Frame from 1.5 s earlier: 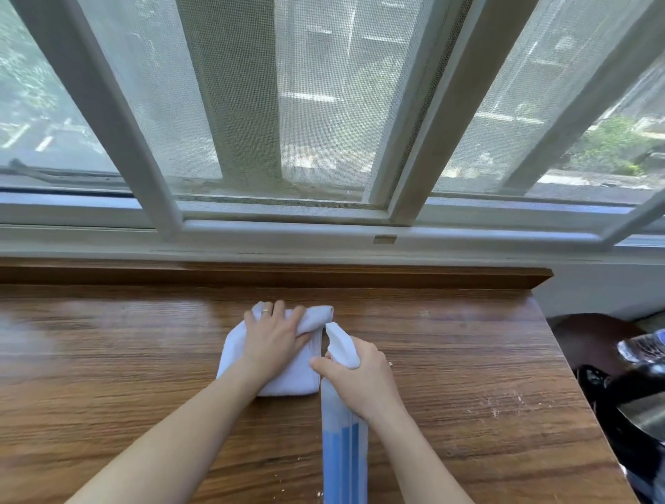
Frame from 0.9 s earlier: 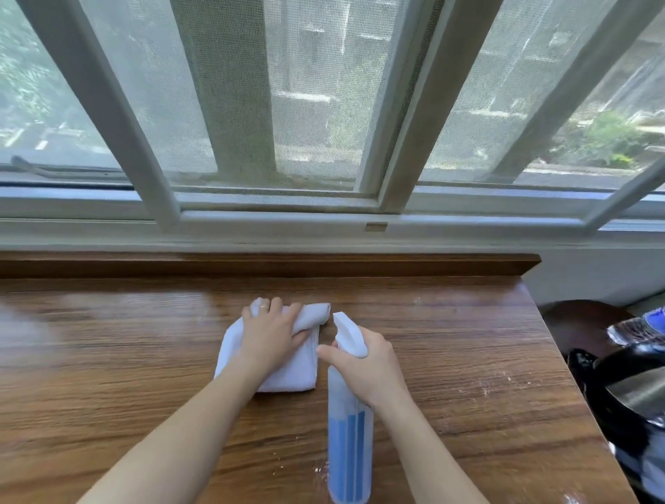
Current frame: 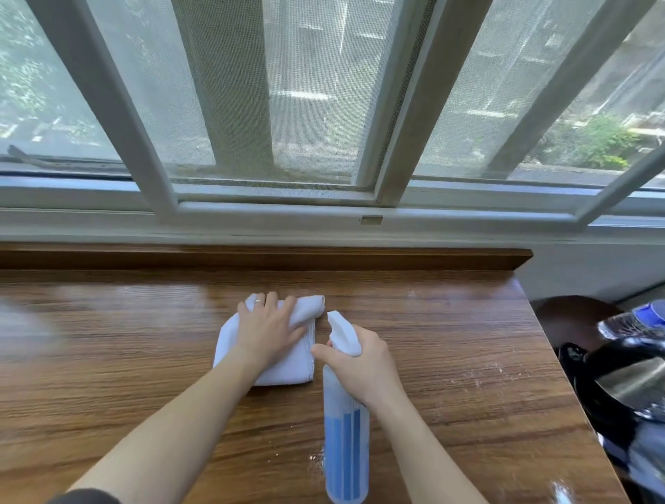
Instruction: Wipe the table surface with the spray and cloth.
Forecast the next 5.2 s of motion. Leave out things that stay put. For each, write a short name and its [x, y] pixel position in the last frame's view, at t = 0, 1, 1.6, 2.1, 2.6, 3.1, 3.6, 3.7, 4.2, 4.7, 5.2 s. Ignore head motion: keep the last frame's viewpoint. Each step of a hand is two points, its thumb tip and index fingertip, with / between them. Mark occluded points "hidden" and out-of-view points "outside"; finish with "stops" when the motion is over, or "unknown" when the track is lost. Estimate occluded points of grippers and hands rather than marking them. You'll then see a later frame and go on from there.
white folded cloth: [271, 342] [276, 359] [262, 406] [260, 394] [254, 421] [254, 417] [255, 416] [255, 415] [253, 422] [257, 434] [281, 498]
spray bottle with blue liquid: [345, 407] [350, 438] [353, 458] [369, 485] outside outside outside outside outside outside outside
left hand: [300, 329]/[283, 310] [312, 348]/[289, 322] [299, 385]/[272, 373] [294, 377]/[271, 364] [291, 402]/[263, 391] [294, 398]/[275, 367] [295, 398]/[276, 366] [294, 399]/[275, 367] [294, 403]/[275, 372] [298, 409]/[277, 385] [328, 470]/[301, 451]
right hand: [315, 348]/[334, 356] [318, 372]/[336, 381] [320, 386]/[338, 397] [332, 409]/[356, 415] [325, 447]/[352, 449] outside outside outside outside outside outside

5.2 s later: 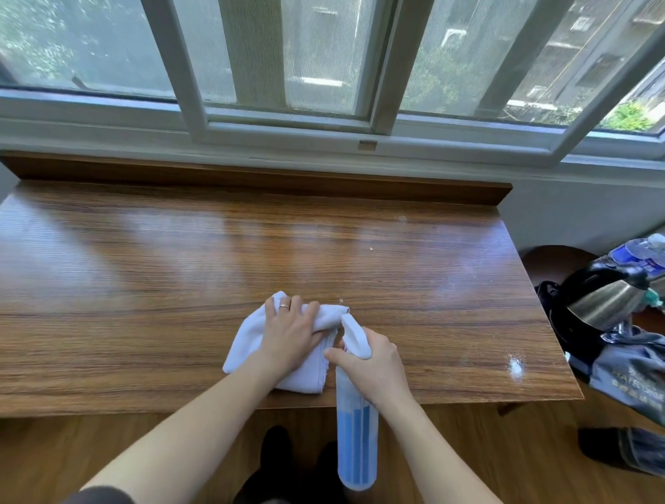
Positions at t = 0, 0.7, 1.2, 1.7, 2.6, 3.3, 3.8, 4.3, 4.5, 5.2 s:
white folded cloth: [287, 345] [292, 359] [297, 330] [294, 395] [304, 382] [312, 322] [307, 359] [312, 306] [308, 336] [303, 289]
spray bottle with blue liquid: [355, 402] [371, 372] [377, 388] [382, 388] [392, 380] [398, 382] [394, 377] [387, 368] [386, 364] [371, 353]
left hand: [323, 327]/[303, 317] [332, 341]/[313, 329] [332, 313]/[310, 302] [336, 373]/[317, 357] [344, 359]/[324, 347] [345, 305]/[322, 300] [348, 337]/[328, 326] [342, 298]/[323, 286] [345, 320]/[324, 310] [335, 274]/[316, 265]
right hand: [328, 352]/[345, 355] [345, 318]/[358, 324] [349, 335]/[365, 343] [353, 332]/[369, 341] [365, 323]/[380, 333] [371, 324]/[386, 333] [368, 322]/[381, 329] [362, 313]/[376, 322] [360, 310]/[374, 319] [349, 300]/[364, 309]

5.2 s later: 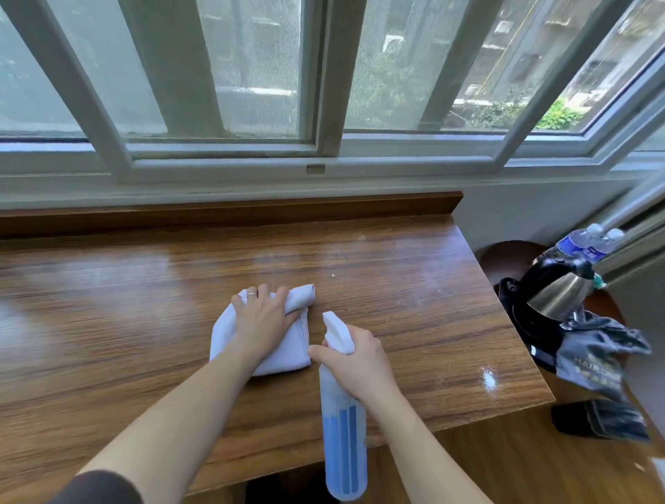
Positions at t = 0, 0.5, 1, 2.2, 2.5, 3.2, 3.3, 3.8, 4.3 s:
white folded cloth: [264, 331] [263, 378] [265, 365] [255, 325] [258, 304] [258, 354] [258, 353] [263, 306] [269, 283]
spray bottle with blue liquid: [342, 406] [356, 382] [364, 368] [353, 341] [355, 341] [350, 328] [351, 326] [349, 309] [346, 290]
left hand: [297, 310]/[276, 302] [306, 350]/[283, 344] [302, 333]/[280, 331] [291, 299]/[269, 299] [291, 284]/[268, 284] [300, 330]/[280, 323] [300, 328]/[280, 321] [300, 283]/[280, 279] [302, 264]/[282, 261]
right hand: [312, 349]/[330, 355] [320, 328]/[337, 333] [325, 321]/[340, 326] [316, 301]/[332, 304] [317, 300]/[338, 303] [315, 288]/[336, 297] [315, 289]/[334, 296] [318, 273]/[333, 276] [317, 255]/[331, 259]

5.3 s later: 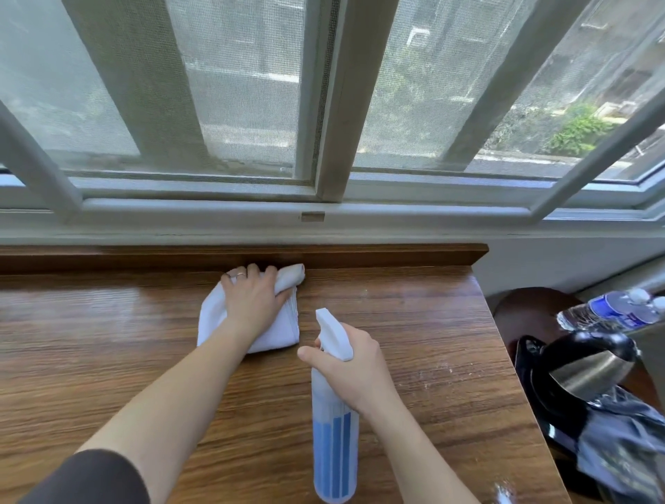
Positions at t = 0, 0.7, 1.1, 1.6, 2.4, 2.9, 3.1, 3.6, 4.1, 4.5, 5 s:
white folded cloth: [253, 310] [254, 320] [253, 350] [248, 353] [244, 420] [264, 324] [265, 332] [257, 426] [254, 369] [257, 369] [255, 394]
spray bottle with blue liquid: [335, 406] [337, 408] [354, 420] [352, 450] [367, 434] [387, 436] [394, 434] [385, 435] [396, 494] outside outside
left hand: [288, 292]/[265, 283] [289, 304]/[267, 294] [296, 332]/[274, 323] [291, 333]/[268, 322] [296, 390]/[273, 379] [302, 302]/[279, 290] [303, 312]/[282, 301] [309, 398]/[287, 381] [296, 348]/[272, 336] [291, 357]/[275, 320] [299, 400]/[277, 343]
right hand: [302, 348]/[323, 355] [305, 347]/[323, 354] [323, 355]/[343, 365] [322, 379]/[343, 387] [335, 370]/[352, 375] [350, 376]/[371, 379] [355, 374]/[379, 378] [346, 376]/[366, 379] [352, 424]/[380, 425] [349, 461]/[377, 466] outside

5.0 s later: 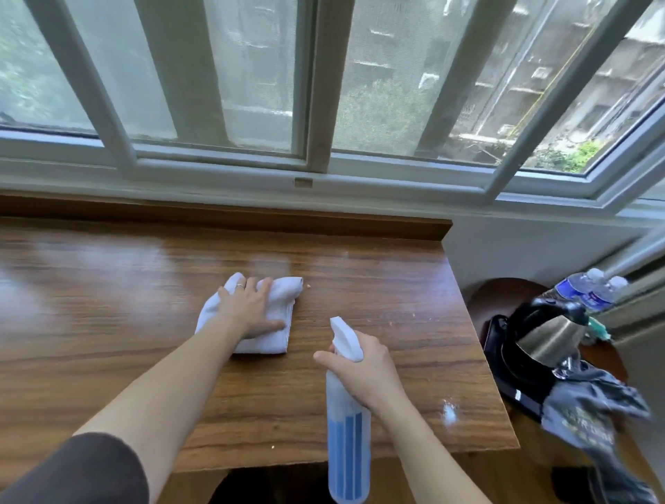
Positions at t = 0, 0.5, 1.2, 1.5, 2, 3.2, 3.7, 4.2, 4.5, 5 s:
white folded cloth: [249, 314] [247, 322] [249, 319] [249, 319] [245, 392] [239, 449] [249, 390] [250, 436] [263, 371] [257, 457]
spray bottle with blue liquid: [348, 410] [351, 467] [328, 499] [333, 488] [348, 451] [347, 464] [352, 461] [355, 442] [360, 438] [362, 447]
left hand: [284, 321]/[270, 279] [282, 328]/[264, 281] [281, 329]/[265, 283] [286, 326]/[269, 291] [284, 383]/[264, 359] [286, 428]/[266, 410] [288, 373]/[266, 364] [295, 415]/[274, 402] [300, 353]/[277, 345] [303, 435]/[285, 417]
right hand: [316, 351]/[337, 360] [307, 420]/[334, 419] [283, 454]/[317, 450] [289, 436]/[315, 437] [315, 390]/[337, 395] [313, 401]/[335, 405] [319, 396]/[340, 401] [322, 380]/[341, 386] [325, 377]/[346, 381] [327, 385]/[347, 391]

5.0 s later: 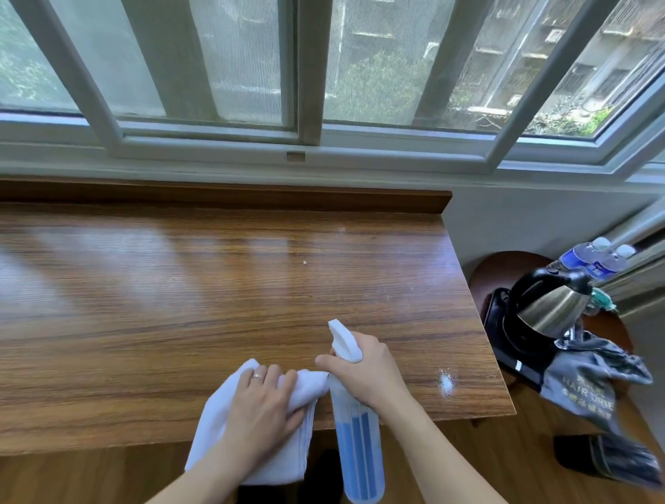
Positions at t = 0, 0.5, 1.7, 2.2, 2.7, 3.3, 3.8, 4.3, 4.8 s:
white folded cloth: [256, 424] [264, 349] [267, 342] [261, 327] [255, 308] [254, 308] [262, 290] [279, 242] [282, 276]
spray bottle with blue liquid: [354, 413] [362, 414] [384, 392] [376, 359] [355, 332] [358, 319] [358, 293] [366, 276] [361, 271]
left hand: [300, 404]/[282, 387] [300, 326]/[276, 323] [300, 318]/[276, 316] [292, 304]/[269, 305] [287, 287]/[265, 288] [286, 285]/[264, 288] [296, 264]/[273, 268] [305, 224]/[289, 220] [317, 262]/[301, 256]
right hand: [319, 355]/[340, 360] [329, 355]/[352, 361] [345, 343]/[365, 346] [340, 317]/[362, 317] [327, 288]/[345, 293] [330, 279]/[353, 282] [330, 258]/[352, 264] [341, 242]/[360, 253] [337, 239]/[351, 246]

